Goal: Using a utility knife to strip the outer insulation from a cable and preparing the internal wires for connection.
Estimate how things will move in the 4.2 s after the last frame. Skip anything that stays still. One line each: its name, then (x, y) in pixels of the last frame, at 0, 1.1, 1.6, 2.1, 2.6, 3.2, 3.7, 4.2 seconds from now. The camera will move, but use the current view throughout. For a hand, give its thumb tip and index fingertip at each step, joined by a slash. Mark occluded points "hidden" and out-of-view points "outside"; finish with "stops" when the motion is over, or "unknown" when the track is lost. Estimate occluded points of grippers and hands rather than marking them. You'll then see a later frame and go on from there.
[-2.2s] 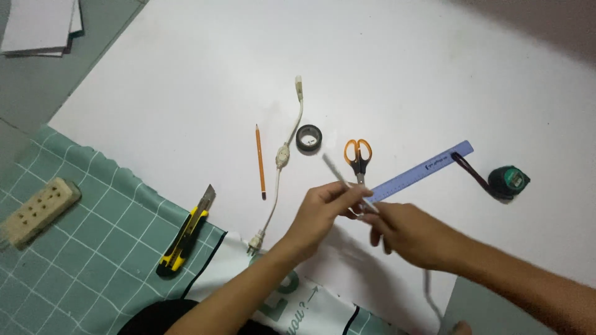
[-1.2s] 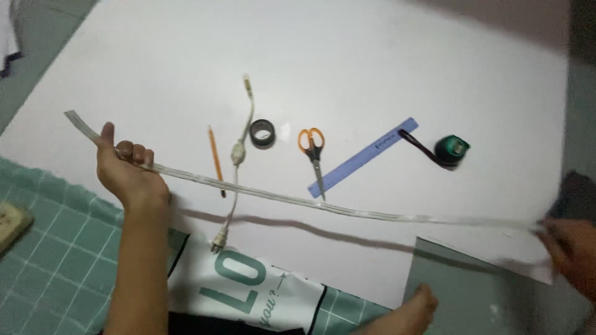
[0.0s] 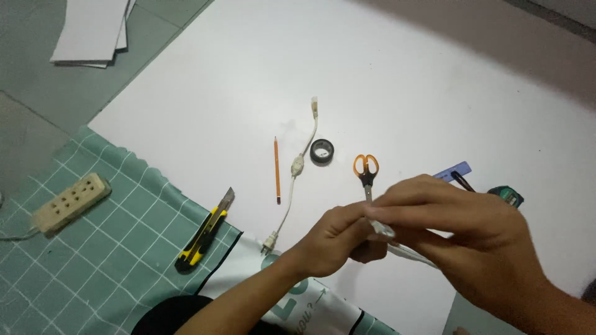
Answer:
flat translucent white cable: (400, 249) (405, 247) (388, 265) (396, 237) (447, 257) (448, 264) (439, 266) (426, 262)
left hand: (374, 217)/(389, 231) (389, 234)/(412, 250) (400, 232)/(423, 246) (365, 188)/(378, 180) (356, 242)/(383, 265) (374, 226)/(404, 274) (382, 235)/(415, 278) (393, 226)/(413, 269)
right hand: (391, 242)/(373, 215) (417, 262)/(395, 227) (430, 199)/(408, 197) (478, 239)/(466, 233) (415, 270)/(406, 240) (425, 288)/(426, 262) (436, 286)/(435, 277) (566, 291)/(534, 287)

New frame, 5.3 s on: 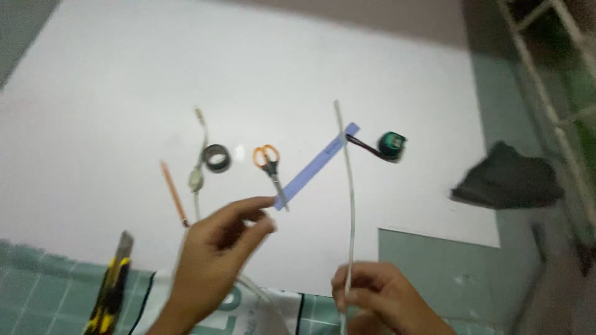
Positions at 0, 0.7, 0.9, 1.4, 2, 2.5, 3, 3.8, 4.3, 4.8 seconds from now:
flat translucent white cable: (349, 274) (317, 283) (316, 282) outside (341, 282) (248, 284) (246, 293) (263, 308) (289, 310) (297, 306)
small metal pin connector: hidden hidden hidden hidden hidden hidden (236, 190) (263, 207) (294, 226) (292, 238)
left hand: (271, 230)/(274, 204) (287, 249)/(288, 221) (292, 260)/(297, 242) (295, 261)/(301, 245) (288, 222)/(290, 213) (224, 188)/(213, 158) (218, 183)/(216, 174) (217, 168)/(227, 168) (285, 228)/(298, 223) (289, 244)/(291, 232)
right hand: (347, 296)/(337, 289) (328, 302)/(315, 297) (333, 288)/(323, 291) (335, 287)/(323, 296) (315, 215)/(299, 211) (284, 188)/(281, 198) (278, 191)/(277, 205) (324, 194)/(316, 201) (345, 231)/(333, 242) (348, 259)/(334, 247)

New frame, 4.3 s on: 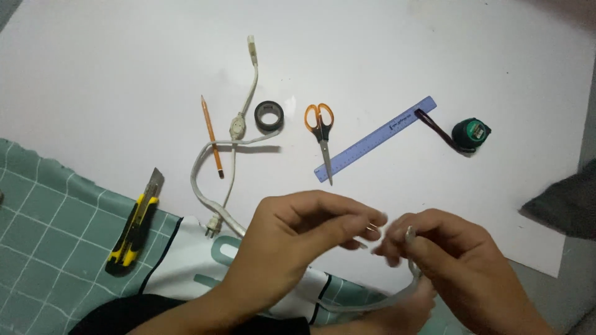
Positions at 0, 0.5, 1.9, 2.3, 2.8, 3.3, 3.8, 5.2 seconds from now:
flat translucent white cable: (326, 305) (338, 306) (351, 303) (343, 303) (329, 286) (342, 289) (350, 288) (330, 293)
small metal pin connector: (372, 228) (385, 259) hidden hidden (379, 252) hidden hidden hidden
left hand: (356, 226)/(371, 221) (374, 261)/(379, 245) (388, 291)/(381, 249) (362, 260)/(376, 246) (359, 251)/(368, 250) (363, 270)/(372, 259) (366, 269)/(383, 259) (361, 261)/(367, 259)
right hand: (413, 235)/(392, 243) (411, 270)/(398, 253) (398, 278)/(385, 253) (395, 273)/(385, 253) (400, 305)/(392, 256) (411, 306)/(388, 262) (411, 308)/(392, 265) (399, 310)/(369, 289)

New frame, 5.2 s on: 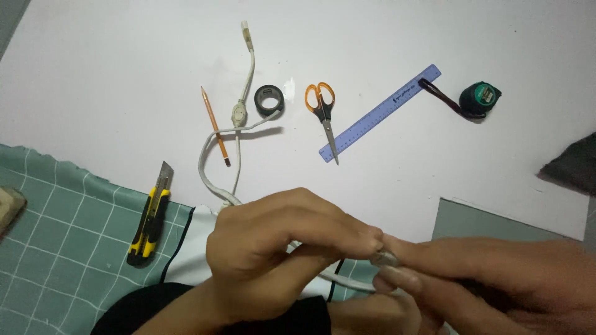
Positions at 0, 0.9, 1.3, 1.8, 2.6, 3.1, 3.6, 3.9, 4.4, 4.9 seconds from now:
flat translucent white cable: (335, 278) (337, 283) (344, 276) (347, 281) (335, 279) (341, 279) (242, 206) (244, 205) (245, 203) (348, 270)
small metal pin connector: hidden (384, 252) (380, 234) (383, 246) (381, 237) (383, 241) hidden hidden hidden (377, 252)
left hand: (354, 247)/(358, 246) (362, 251)/(365, 238) (357, 244)/(363, 233) (360, 250)/(371, 242) (363, 244)/(371, 234) (367, 244)/(373, 242) (364, 259)/(369, 255) (373, 263)/(377, 257) (364, 259)/(378, 254) (355, 254)/(361, 242)
right hand: (408, 292)/(376, 271) (412, 282)/(382, 275) (418, 301)/(386, 276) (416, 293)/(386, 266) (414, 276)/(381, 259) (401, 282)/(383, 267) (395, 242)/(431, 327) (400, 256)/(424, 314) (398, 290)/(406, 292) (413, 300)/(393, 270)

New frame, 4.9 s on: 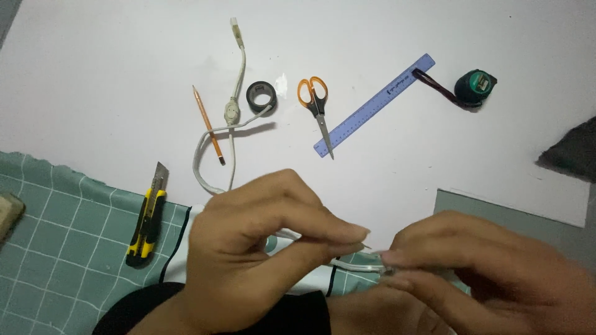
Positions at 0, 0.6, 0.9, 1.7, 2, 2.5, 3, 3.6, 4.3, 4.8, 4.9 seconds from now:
flat translucent white cable: (343, 265) (252, 220) (250, 220) (310, 263) (296, 248) (229, 195) (230, 198) (231, 200) (306, 253) (288, 242) (287, 242)
left hand: (345, 249)/(349, 238) (374, 290)/(384, 263) (376, 286)/(379, 266) (354, 252)/(369, 234) (354, 234)/(360, 216) (362, 248)/(371, 232) (354, 248)/(368, 237) (357, 250)/(366, 240) (351, 251)/(370, 246) (347, 247)/(362, 240) (347, 250)/(358, 243)
right hand: (408, 295)/(388, 264) (428, 287)/(394, 265) (423, 288)/(401, 263) (392, 248)/(386, 232) (384, 240)/(383, 218) (404, 261)/(423, 202) (405, 262)/(427, 203) (406, 266)/(425, 208) (403, 258)/(426, 206) (391, 272)/(413, 210) (398, 289)/(412, 226)

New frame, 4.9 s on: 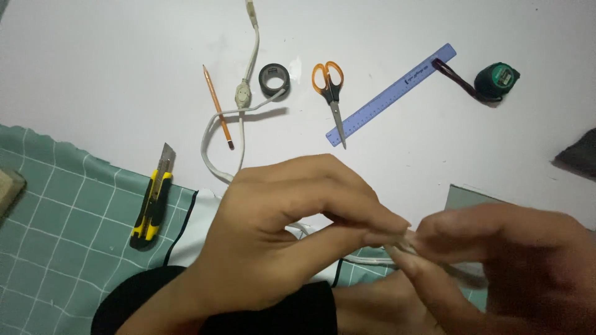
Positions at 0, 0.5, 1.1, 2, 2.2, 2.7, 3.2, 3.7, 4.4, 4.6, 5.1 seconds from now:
flat translucent white cable: (304, 230) (308, 229) (317, 234) (254, 191) (323, 235) (329, 243) (322, 253) (318, 260) (282, 216) (275, 208) (290, 215)
small metal pin connector: hidden hidden hidden (415, 242) (410, 231) hidden hidden hidden (446, 237) (453, 262) (477, 296)
left hand: (374, 240)/(390, 232) (376, 239)/(382, 228) (384, 237)/(383, 226) (379, 247)/(383, 228) (386, 237)/(388, 220) (404, 257)/(401, 243) (328, 172)/(324, 170) (327, 172)/(330, 171) (432, 246)/(432, 241) (435, 282)/(440, 271) (443, 309)/(457, 302)
right hand: (418, 285)/(439, 220) (416, 287)/(438, 249) (475, 249)/(434, 255) (438, 258)/(487, 203) (448, 256)/(484, 205) (447, 246)/(474, 209) (433, 235)/(442, 200) (476, 208)/(461, 194) (435, 261)/(429, 237) (442, 278)/(442, 253) (454, 293)/(461, 276)

